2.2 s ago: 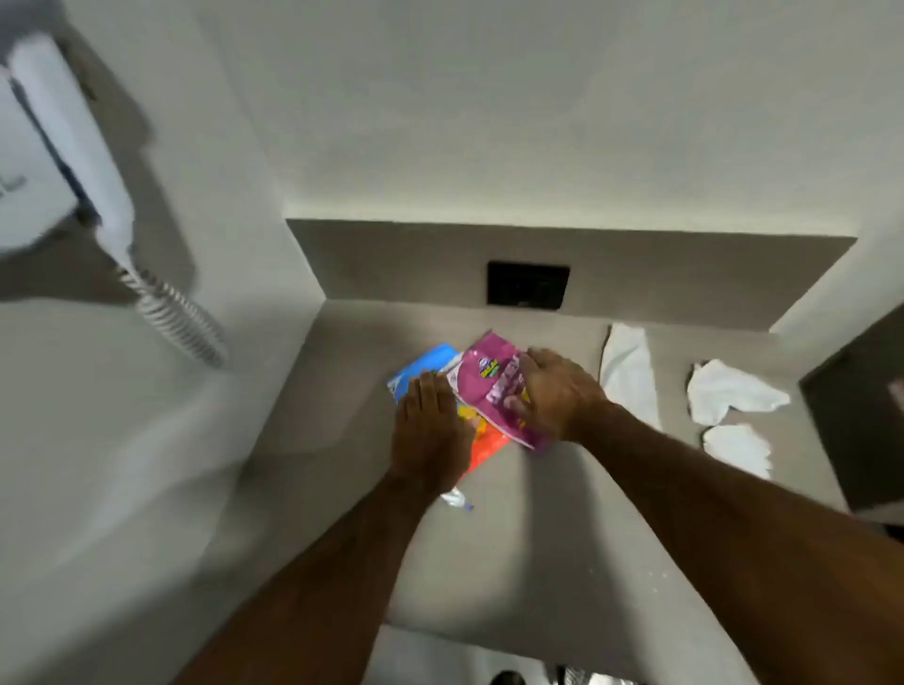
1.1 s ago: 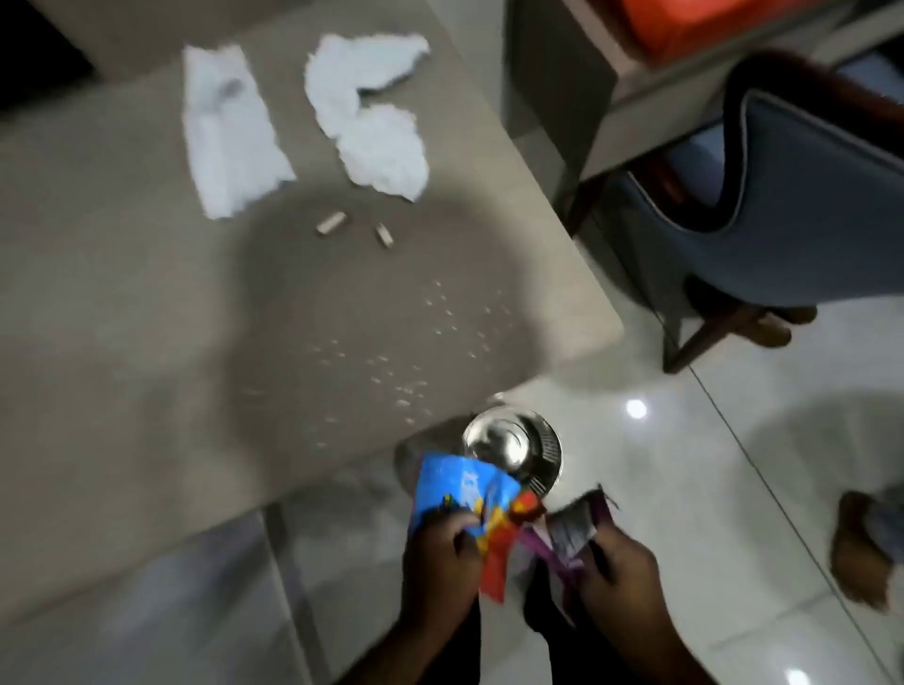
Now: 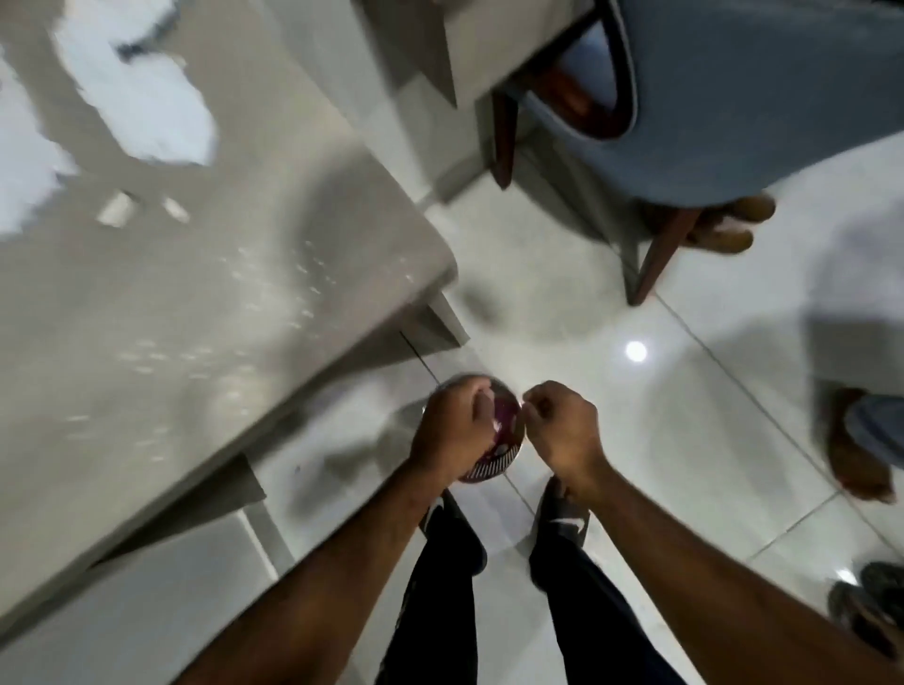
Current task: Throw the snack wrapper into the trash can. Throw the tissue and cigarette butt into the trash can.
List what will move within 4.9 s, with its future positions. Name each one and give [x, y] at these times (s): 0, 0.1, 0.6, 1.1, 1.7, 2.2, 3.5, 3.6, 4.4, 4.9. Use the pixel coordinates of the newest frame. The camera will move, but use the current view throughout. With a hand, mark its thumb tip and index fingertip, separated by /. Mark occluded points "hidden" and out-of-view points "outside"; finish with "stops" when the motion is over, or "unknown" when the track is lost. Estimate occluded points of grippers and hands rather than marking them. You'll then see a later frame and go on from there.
long white tissue: [24, 155] [24, 155] outside [107, 108] [342, 247] [472, 462] hidden hidden hidden hidden
bent white tissue: [102, 28] [102, 28] [102, 28] [117, 15] [319, 159] [469, 435] hidden hidden hidden hidden
small white tissue: [158, 110] [158, 110] [158, 110] [150, 115] [383, 154] [511, 436] hidden hidden hidden hidden
longer cigarette butt: [117, 209] [117, 209] [117, 209] [117, 209] [117, 209] [117, 209] [117, 209] [186, 210] [338, 362] hidden
left hand: [485, 392]/[490, 383] [494, 374]/[502, 360] outside outside [198, 180]/[234, 140] [462, 443]/[470, 444] [149, 160]/[189, 167] [50, 162]/[75, 159] [259, 360]/[281, 353] [461, 430]/[464, 440]
right hand: [529, 408]/[525, 407] [554, 381]/[547, 382] [83, 32]/[98, 19] [132, 116]/[169, 119] [390, 181]/[369, 158] [512, 450]/[508, 440] [378, 180]/[382, 156] [225, 152]/[244, 130] [437, 301]/[422, 292] [507, 439]/[506, 437]

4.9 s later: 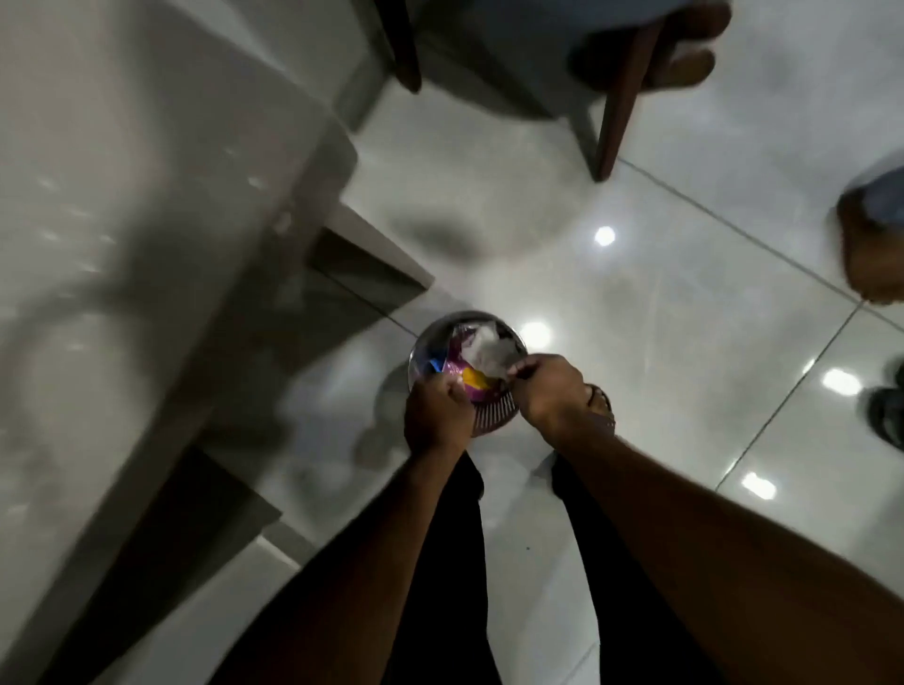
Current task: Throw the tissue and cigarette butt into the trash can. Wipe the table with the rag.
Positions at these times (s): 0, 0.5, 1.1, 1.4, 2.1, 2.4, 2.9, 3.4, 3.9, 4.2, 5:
blue snack wrapper: [435, 364] [435, 364] [435, 364] [435, 364] [435, 364] [435, 364] [435, 364] [435, 364] [367, 453] hidden hidden
purple snack wrapper: [460, 364] [460, 364] [460, 364] [460, 364] [460, 364] [460, 364] [460, 364] [460, 364] [371, 466] [344, 489] [264, 597]
pink-orange rag: outside outside outside outside outside outside [554, 324] [515, 338] [517, 338] hidden outside
metal mesh trash can: [469, 371] [469, 371] [469, 371] [469, 371] [469, 371] [469, 371] [469, 371] [463, 365] [393, 445] [356, 513] [297, 639]
left hand: [456, 386]/[463, 395] [483, 380]/[478, 368] unknown
right hand: [513, 377]/[510, 374] [527, 364]/[521, 360] unknown

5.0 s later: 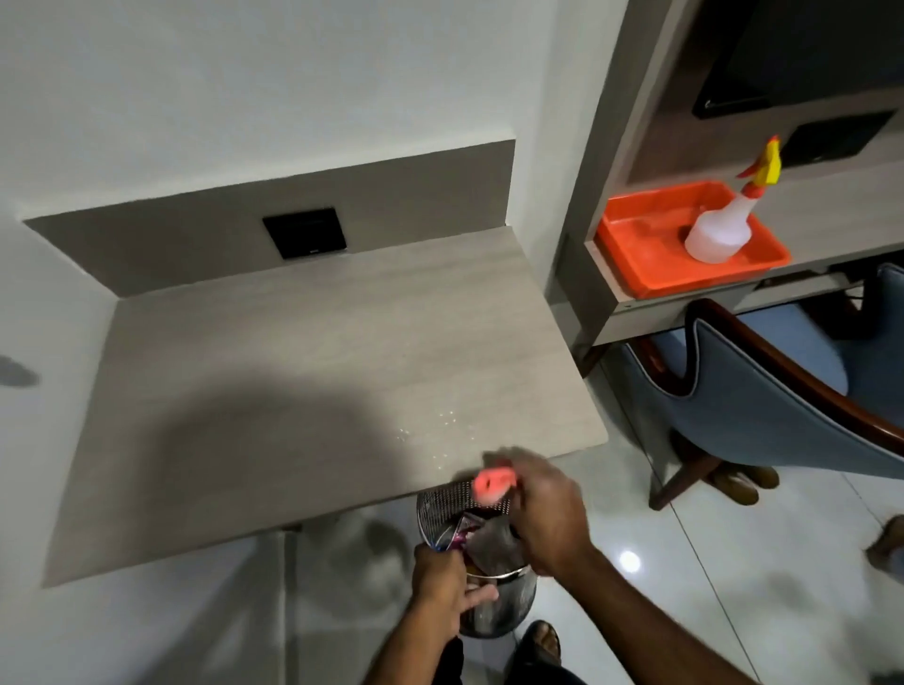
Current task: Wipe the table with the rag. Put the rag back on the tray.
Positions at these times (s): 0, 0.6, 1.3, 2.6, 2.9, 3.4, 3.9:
blue snack wrapper: hidden [411, 538] [485, 554] hidden hidden hidden hidden
purple snack wrapper: [463, 531] [425, 541] [499, 559] [530, 562] [530, 562] hidden hidden
pink-orange rag: [496, 484] [465, 455] [548, 564] [583, 508] [665, 415] [674, 285] [648, 243]
metal mesh trash can: [476, 551] [449, 555] [523, 554] [550, 567] [550, 567] hidden hidden
left hand: [463, 555]/[472, 548] [424, 556]/[431, 544] [498, 586]/[511, 568] [612, 510]/[612, 484] [692, 422]/[714, 369] [709, 206]/[744, 195] [661, 195]/[670, 182]
right hand: [505, 484]/[495, 453] [449, 518]/[421, 476] [549, 568]/[550, 544] [578, 536]/[595, 507] [627, 454]/[691, 464] [711, 323]/[721, 312] [703, 244]/[695, 239]

